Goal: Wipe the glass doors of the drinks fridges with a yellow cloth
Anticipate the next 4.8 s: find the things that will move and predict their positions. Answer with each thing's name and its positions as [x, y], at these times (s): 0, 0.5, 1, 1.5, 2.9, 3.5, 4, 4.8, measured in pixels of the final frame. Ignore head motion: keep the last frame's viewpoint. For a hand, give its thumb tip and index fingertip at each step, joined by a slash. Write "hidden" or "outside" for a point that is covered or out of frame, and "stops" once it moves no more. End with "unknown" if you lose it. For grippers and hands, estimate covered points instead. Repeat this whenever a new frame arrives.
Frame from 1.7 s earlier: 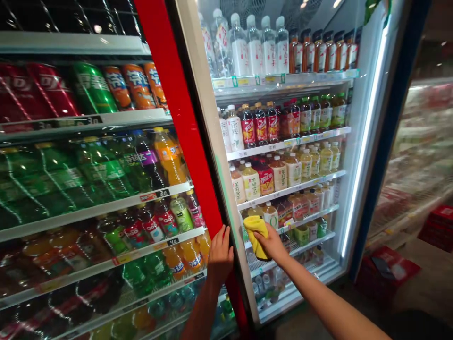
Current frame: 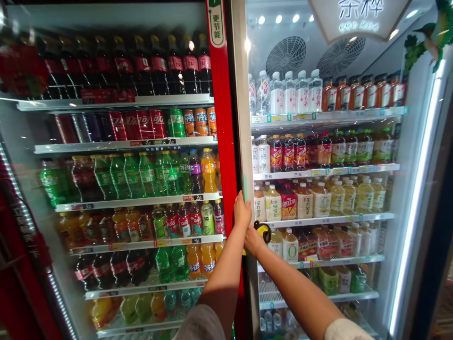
yellow cloth: [260, 232] [269, 251] [284, 281] outside hidden hidden hidden hidden
glass door of the white drinks fridge: [322, 179] [330, 182] [392, 204] [414, 235] outside outside outside outside
left hand: [248, 200]/[242, 189] [247, 201]/[244, 191] [264, 230]/[260, 207] [334, 282]/[318, 225] unknown

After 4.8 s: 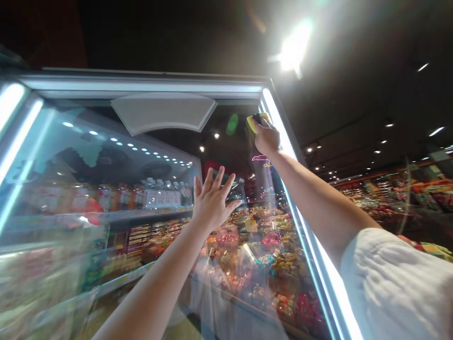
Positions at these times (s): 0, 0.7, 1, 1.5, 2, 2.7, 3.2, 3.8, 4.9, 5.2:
yellow cloth: [257, 123] [240, 146] [229, 137] [202, 151] [179, 159] [180, 158] [151, 173] [127, 169] [60, 200] [44, 184]
glass door of the white drinks fridge: [166, 293] [176, 314] [161, 324] [154, 331] [150, 339] outside outside outside outside outside
left hand: [239, 200]/[236, 174] [223, 204]/[219, 180] [219, 207]/[212, 180] [194, 203]/[185, 176] [174, 216]/[166, 186] [166, 228]/[156, 194] [128, 308]/[126, 243] [128, 301]/[116, 242] [89, 306]/[79, 252] [89, 307]/[79, 255]
right hand: [259, 136]/[253, 122] [249, 156]/[235, 146] [231, 150]/[222, 136] [205, 165]/[198, 150] [185, 171]/[171, 160] [184, 170]/[176, 158] [153, 186]/[143, 174] [123, 185]/[120, 171] [65, 209]/[35, 203] [43, 198]/[30, 185]

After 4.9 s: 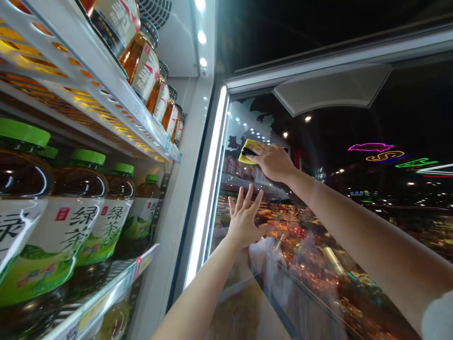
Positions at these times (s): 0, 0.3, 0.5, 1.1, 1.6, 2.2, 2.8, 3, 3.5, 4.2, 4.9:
yellow cloth: [251, 153] [241, 142] [235, 152] [228, 149] [227, 156] [234, 164] [273, 158] [271, 152] [285, 161] [324, 144] [362, 159]
glass door of the white drinks fridge: [301, 279] [298, 271] [296, 273] [296, 275] [305, 283] [303, 279] [314, 288] [320, 287] [326, 286] [333, 277] [343, 281]
left hand: [276, 226]/[263, 190] [274, 227]/[262, 192] [271, 225]/[260, 195] [271, 227]/[259, 198] [272, 236]/[262, 206] [272, 232]/[259, 203] [264, 219]/[257, 201] [256, 193]/[255, 176] [266, 180]/[266, 161] [294, 171]/[293, 153] [328, 178]/[328, 155]
right hand: [254, 159]/[240, 153] [242, 150]/[233, 142] [238, 157]/[228, 153] [229, 156]/[218, 150] [226, 164]/[215, 159] [235, 170]/[226, 165] [273, 169]/[262, 160] [274, 164]/[263, 153] [291, 172]/[274, 160] [323, 160]/[309, 145] [364, 172]/[344, 157]

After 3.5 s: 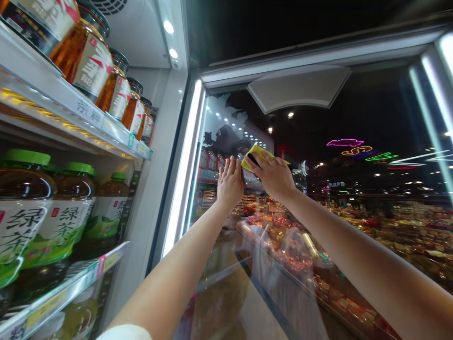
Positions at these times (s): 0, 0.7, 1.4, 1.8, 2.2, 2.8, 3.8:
yellow cloth: [255, 160] [289, 145] [319, 159] [330, 157] [355, 165] [368, 151] [408, 147]
glass door of the white drinks fridge: [283, 269] [289, 261] [297, 263] [293, 255] [294, 254] [293, 252] [293, 235]
left hand: [238, 177]/[240, 160] [263, 169]/[263, 152] [292, 175]/[292, 155] [306, 176]/[306, 154] [325, 178]/[328, 155] [324, 174]/[323, 152] [357, 176]/[362, 153]
right hand: [260, 170]/[245, 158] [287, 159]/[276, 145] [320, 170]/[305, 156] [335, 169]/[319, 154] [362, 176]/[343, 159] [368, 164]/[350, 148] [411, 162]/[398, 142]

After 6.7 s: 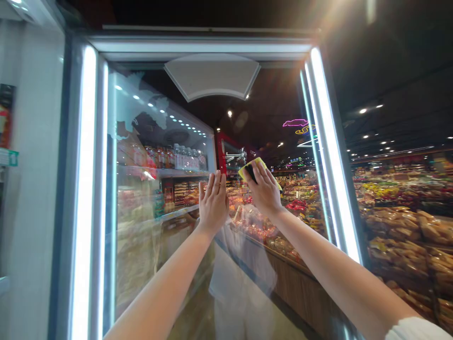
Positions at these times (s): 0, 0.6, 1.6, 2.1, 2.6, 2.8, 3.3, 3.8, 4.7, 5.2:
yellow cloth: [251, 171] [240, 181] [218, 179] [195, 186] [184, 188] [159, 202] [142, 212] [133, 221] [128, 240] [137, 255]
glass door of the white drinks fridge: [216, 246] [216, 251] [218, 262] [217, 260] [212, 262] [214, 263] [213, 269] [210, 266] [209, 269] [218, 274]
left hand: [225, 195]/[226, 174] [210, 201]/[211, 179] [176, 212]/[174, 190] [155, 220]/[151, 199] [141, 228]/[137, 206] [136, 233]/[134, 212] [127, 240]/[125, 218] [119, 248]/[114, 226] [101, 277]/[92, 249] [112, 282]/[105, 255]
right hand: [254, 185]/[243, 169] [244, 193]/[230, 181] [219, 193]/[207, 179] [194, 200]/[183, 187] [184, 201]/[171, 188] [159, 215]/[146, 204] [140, 226]/[129, 216] [129, 235]/[116, 228] [115, 262]/[96, 259] [131, 272]/[115, 269]

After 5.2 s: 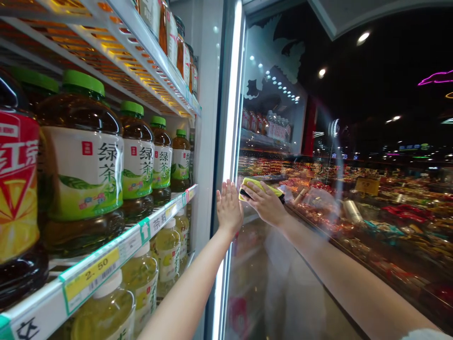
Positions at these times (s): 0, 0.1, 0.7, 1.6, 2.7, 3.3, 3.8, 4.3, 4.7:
yellow cloth: [253, 190] [256, 183] [268, 170] [318, 175] [409, 194] [444, 189] [446, 198] outside outside
glass door of the white drinks fridge: [329, 231] [329, 231] [332, 230] [342, 225] [347, 213] [346, 206] [344, 204] [346, 196] [357, 191]
left hand: [237, 202]/[233, 182] [237, 202]/[234, 182] [242, 199]/[241, 181] [276, 192]/[276, 171] [336, 201]/[349, 177] [366, 205]/[386, 181] [387, 212]/[412, 189] [411, 209]/[442, 183] [447, 213]/outside
right hand: [250, 200]/[239, 194] [252, 193]/[242, 187] [266, 185]/[256, 174] [311, 190]/[305, 173] [393, 210]/[385, 187] [428, 209]/[431, 182] [444, 219]/[435, 192] outside outside

